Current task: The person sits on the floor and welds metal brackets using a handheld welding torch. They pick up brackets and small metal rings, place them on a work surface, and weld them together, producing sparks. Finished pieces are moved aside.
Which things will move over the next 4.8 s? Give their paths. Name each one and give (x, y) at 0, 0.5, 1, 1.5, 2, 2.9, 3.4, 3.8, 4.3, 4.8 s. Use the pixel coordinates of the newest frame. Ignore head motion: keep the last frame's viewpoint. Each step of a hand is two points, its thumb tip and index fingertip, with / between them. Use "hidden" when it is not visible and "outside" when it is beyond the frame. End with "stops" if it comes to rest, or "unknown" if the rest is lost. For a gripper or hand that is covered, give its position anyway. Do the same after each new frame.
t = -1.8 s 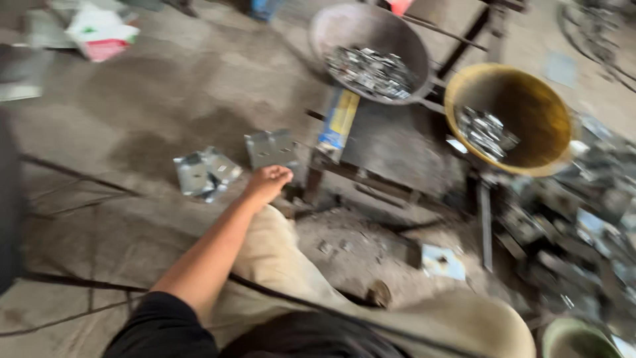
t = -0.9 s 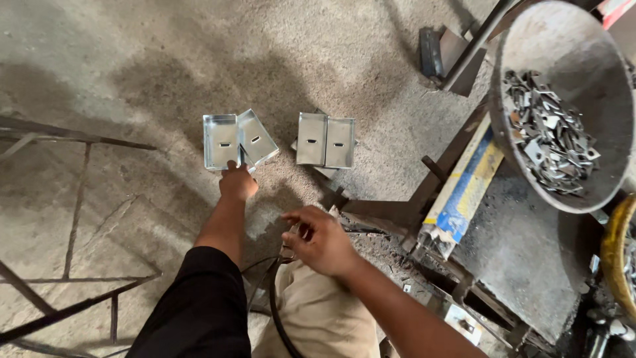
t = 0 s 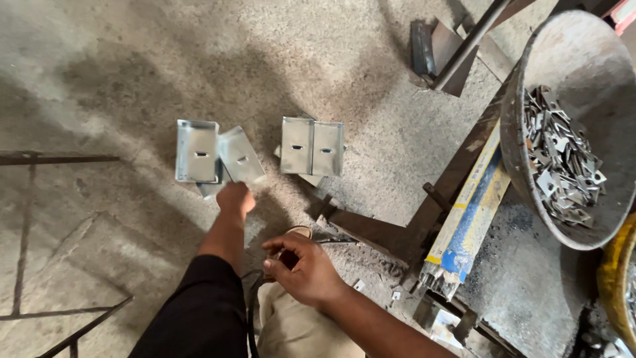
slotted metal tray bracket: (198, 151) (220, 184) (232, 165) (373, 231) outside outside stops
slotted metal tray bracket: (241, 156) (261, 200) (266, 207) stops
slotted metal tray bracket: (211, 187) (229, 220) (230, 212) stops
metal ring with clasp: hidden hidden hidden hidden hidden hidden (539, 226) (541, 228) (546, 260) (492, 267)
metal ring with clasp: hidden hidden hidden hidden hidden hidden hidden (429, 209) (366, 270) (366, 270)
left hand: (245, 196)/(242, 192) (263, 223)/(259, 220) (238, 175)/(236, 175) (289, 150)/(313, 152) (402, 230)/(405, 226) (529, 285)/(528, 255) (537, 237)/(533, 218) (556, 222)/(546, 220) (552, 263)/(549, 255) (509, 247)/(501, 248)
right hand: (266, 264)/(265, 248) (268, 263)/(268, 249) (283, 259)/(280, 245) (407, 270)/(407, 262) outside (551, 336)/(553, 332) (549, 335)/(550, 328) (501, 301)/(506, 286) (475, 267)/(478, 259) (479, 295)/(480, 290)

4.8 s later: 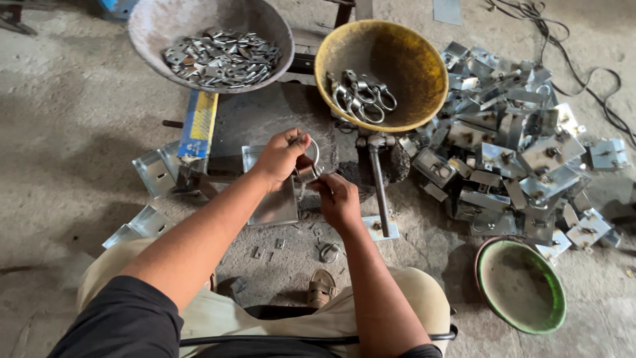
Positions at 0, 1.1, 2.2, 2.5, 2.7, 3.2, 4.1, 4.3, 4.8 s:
slotted metal tray bracket: (273, 199) (273, 192) (276, 141) (289, 137) (290, 141) (290, 139) (288, 140) (287, 138) (287, 131)
metal ring with clasp: (309, 159) (282, 169) (283, 126) hidden hidden hidden hidden hidden hidden
steel-handled hammer: (379, 179) (345, 163) (372, 172) (372, 178) stops
black welding torch with electrode: hidden hidden hidden hidden hidden hidden (410, 214) (404, 207) (390, 208)
left hand: (308, 139)/(309, 144) (285, 157)/(280, 151) (282, 170)/(288, 165) (292, 145)/(289, 122) (290, 136)/(290, 126) (290, 129)/(297, 127) (282, 125)/(282, 123) (277, 122)/(280, 118) (279, 119)/(281, 116)
right hand: (318, 184)/(315, 180) (358, 203)/(373, 177) (381, 197)/(389, 182) (387, 186)/(397, 177) (433, 220)/(443, 206) (459, 317)/(449, 323) (390, 205)/(414, 201) (376, 204)/(405, 191) (366, 203)/(391, 194)

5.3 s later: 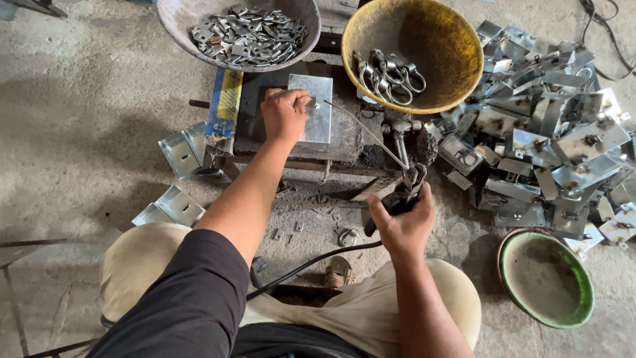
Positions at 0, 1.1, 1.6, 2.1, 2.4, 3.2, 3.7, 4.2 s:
black welding torch with electrode: (399, 199) (386, 203) (385, 202) (384, 200) (383, 200) (381, 199) (388, 195) (386, 177)
right hand: (375, 198)/(399, 193) (364, 201)/(386, 196) (364, 201)/(384, 193) (359, 200)/(382, 194) (359, 201)/(380, 194) (356, 199)/(378, 192) (363, 193)/(387, 187) (362, 173)/(385, 167)

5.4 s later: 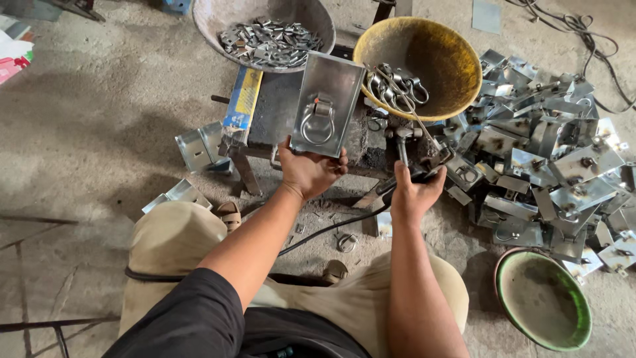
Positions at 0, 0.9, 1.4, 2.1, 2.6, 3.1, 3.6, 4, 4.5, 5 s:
slotted metal tray bracket: (327, 105) (317, 125) (319, 122) (319, 123) (318, 121) (318, 121) (311, 120) stops
black welding torch with electrode: (417, 176) (414, 185) (404, 183) (408, 183) (410, 182) (409, 183) (426, 178) (272, 179) (294, 190) (295, 185)
left hand: (288, 131)/(339, 137) (278, 146)/(283, 99) (278, 144)/(283, 96) (281, 144)/(285, 97) (281, 143)/(285, 96) (281, 144)/(286, 98) (293, 135)/(289, 90) (321, 197)/(323, 193) (347, 181)/(355, 189) (356, 187)/(363, 193)
right hand: (402, 162)/(421, 164) (397, 182)/(412, 174) (388, 183)/(402, 175) (390, 183)/(403, 176) (395, 182)/(405, 174) (395, 183)/(405, 174) (423, 165)/(430, 159) (273, 195)/(285, 157) (249, 197)/(259, 163) (251, 192)/(261, 161)

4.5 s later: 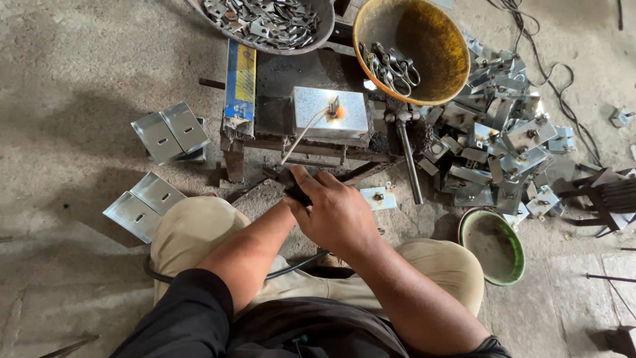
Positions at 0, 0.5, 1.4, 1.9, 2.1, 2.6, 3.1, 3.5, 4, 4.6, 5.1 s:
black welding torch with electrode: (291, 183) (288, 177) (290, 175) (288, 176) (289, 175) (289, 175) (289, 175) (422, 131) (435, 153) (430, 152) (428, 153)
left hand: (325, 168)/(333, 175) (332, 173)/(337, 178) (329, 166)/(336, 172) (321, 157)/(330, 165) (317, 157)/(329, 160) (327, 167)/(330, 173) (330, 169)/(334, 177) (331, 164)/(327, 161) (242, 31)/(240, 23) (232, 45)/(249, 39) outside
right hand: (289, 202)/(296, 164) (285, 196)/(291, 160) (291, 195)/(294, 161) (286, 196)/(292, 159) (288, 196)/(294, 159) (288, 194)/(294, 157) (286, 190)/(294, 162) (440, 113)/(435, 100) (460, 134)/(442, 130) (451, 136)/(434, 130) (449, 137)/(432, 131)

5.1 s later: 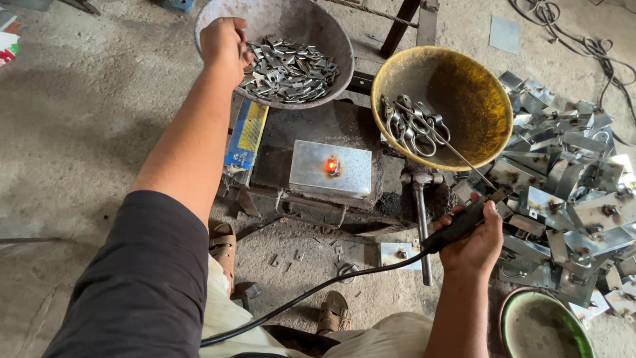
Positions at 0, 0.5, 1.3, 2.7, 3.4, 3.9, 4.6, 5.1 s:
black welding torch with electrode: (464, 221) (463, 220) (423, 227) (382, 242) (382, 241) (382, 240) (381, 240) (393, 236)
small flat metal tab: hidden hidden (296, 150) (306, 161) (305, 161) (307, 160) stops
left hand: (238, 31)/(245, 25) (242, 79)/(241, 72) (290, 154)/(292, 159) (302, 162)/(299, 171) (298, 160)/(299, 163) (299, 160)/(302, 165) (298, 159)/(299, 166) (305, 161)/(303, 169)
right hand: (494, 207)/(474, 195) (490, 204)/(472, 193) (388, 229)/(420, 212) (360, 248)/(381, 236) (361, 246)/(384, 241) (361, 246)/(383, 238) (361, 246)/(383, 240) (362, 236)/(389, 221)

